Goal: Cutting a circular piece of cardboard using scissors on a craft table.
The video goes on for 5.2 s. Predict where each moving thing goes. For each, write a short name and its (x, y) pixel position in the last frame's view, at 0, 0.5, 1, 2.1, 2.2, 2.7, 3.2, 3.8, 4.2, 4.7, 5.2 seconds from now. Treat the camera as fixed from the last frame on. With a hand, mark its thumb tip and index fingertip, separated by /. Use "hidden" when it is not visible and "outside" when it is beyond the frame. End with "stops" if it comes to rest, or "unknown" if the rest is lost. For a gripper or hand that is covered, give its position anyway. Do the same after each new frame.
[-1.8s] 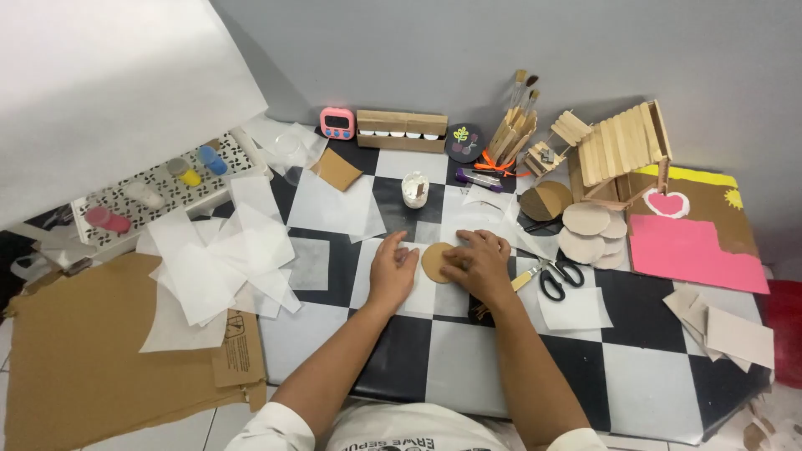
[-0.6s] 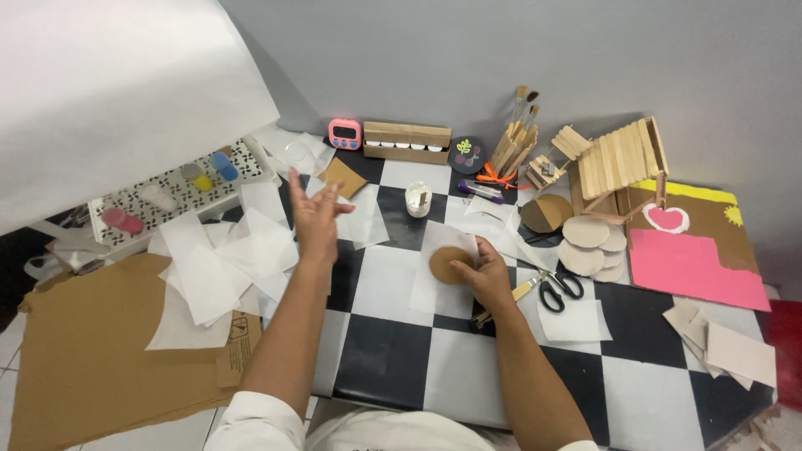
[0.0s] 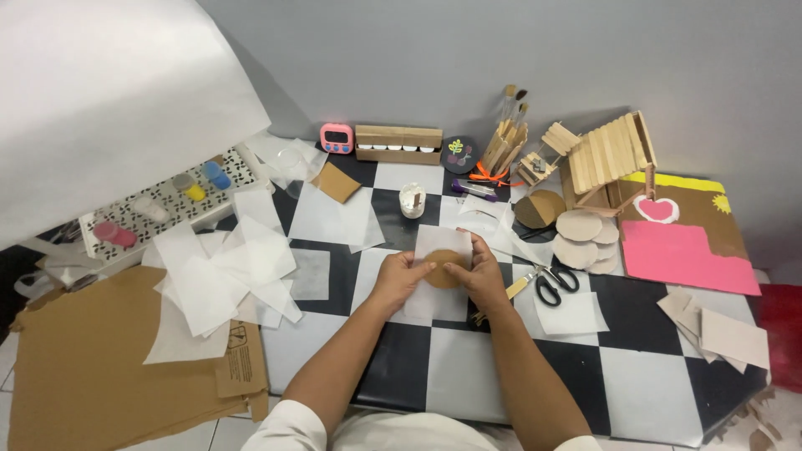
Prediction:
brown cardboard circle: (442, 268) (447, 258) (443, 258) (440, 256) (439, 257) (442, 272) (445, 255) (450, 237) stops
translucent white paper sheet: (439, 273) (445, 264) (442, 265) (438, 263) (436, 264) (439, 275) (445, 260) (446, 243) stops
black-handled scissors: (546, 276) (546, 276) (535, 267) (485, 268) (505, 268) (503, 294) (500, 283) (502, 255) stops
left hand: (436, 265)/(434, 257) (444, 254)/(442, 249) (434, 257)/(434, 251) (436, 252)/(433, 240) (435, 253)/(433, 242) (433, 263)/(433, 229) (449, 277)/(449, 268) (455, 258)/(456, 249) stops
right hand: (442, 267)/(457, 229) (456, 259)/(471, 229) (554, 291)/(553, 272) (488, 279)/(478, 270) (503, 277)/(496, 269) (503, 317)/(507, 310) (497, 296)/(496, 298) (500, 270)/(499, 267) stops

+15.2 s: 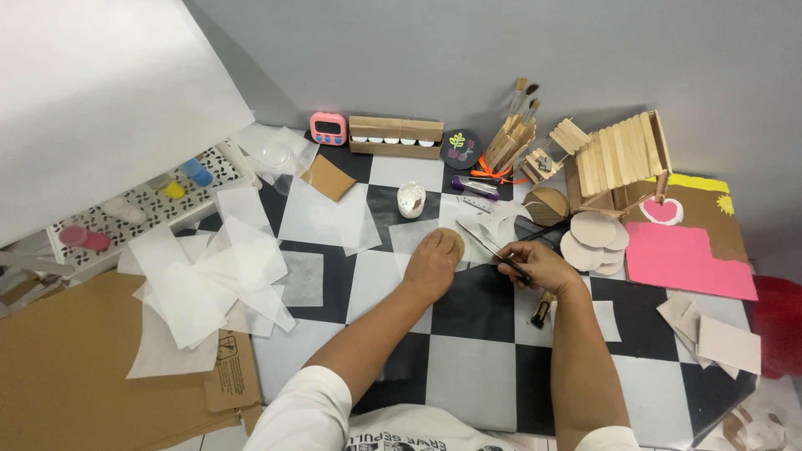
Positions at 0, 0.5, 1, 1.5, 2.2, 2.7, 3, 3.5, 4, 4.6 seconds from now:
left hand: (453, 252)/(456, 246) (454, 255)/(457, 247) (454, 257)/(455, 250) (455, 256)/(455, 251) (454, 256)/(456, 253) (453, 262)/(456, 258) (452, 262)/(454, 257) stops

